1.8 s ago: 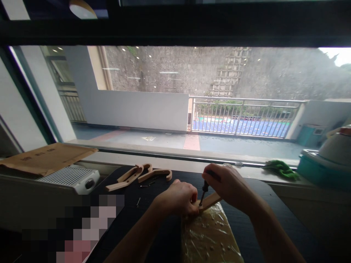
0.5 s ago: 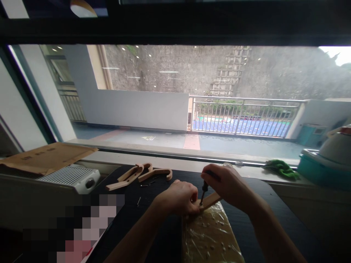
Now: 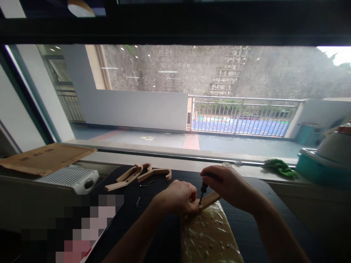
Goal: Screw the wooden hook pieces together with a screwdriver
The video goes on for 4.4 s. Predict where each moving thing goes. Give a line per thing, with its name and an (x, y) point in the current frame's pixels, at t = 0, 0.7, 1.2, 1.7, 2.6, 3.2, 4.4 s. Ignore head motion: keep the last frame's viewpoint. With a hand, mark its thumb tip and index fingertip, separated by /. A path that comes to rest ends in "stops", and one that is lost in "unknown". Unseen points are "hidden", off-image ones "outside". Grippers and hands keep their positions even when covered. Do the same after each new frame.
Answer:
right hand: (205, 179)/(201, 180) (200, 180)/(201, 183) (201, 181)/(198, 178) (198, 177)/(201, 179) (201, 181)/(198, 181) (201, 177)/(200, 176) (199, 179)/(202, 180)

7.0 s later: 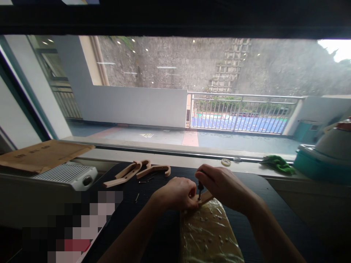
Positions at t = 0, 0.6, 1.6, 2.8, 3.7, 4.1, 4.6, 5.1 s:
right hand: (198, 175)/(202, 184) (198, 171)/(197, 176) (199, 175)/(197, 178) (199, 171)/(201, 174) (196, 176)/(198, 180) (199, 178)/(195, 174) (196, 176)/(199, 178) (198, 173)/(204, 179)

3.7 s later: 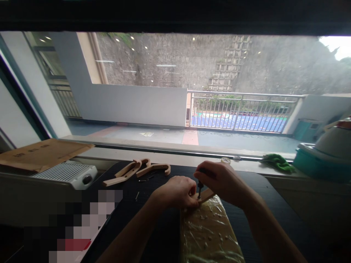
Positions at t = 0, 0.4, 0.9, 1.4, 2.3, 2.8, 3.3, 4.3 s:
right hand: (196, 175)/(198, 179) (199, 177)/(195, 172) (195, 175)/(198, 177) (197, 172)/(203, 177) (202, 176)/(199, 174) (202, 175)/(199, 173) (203, 169)/(204, 172) (201, 174)/(201, 177)

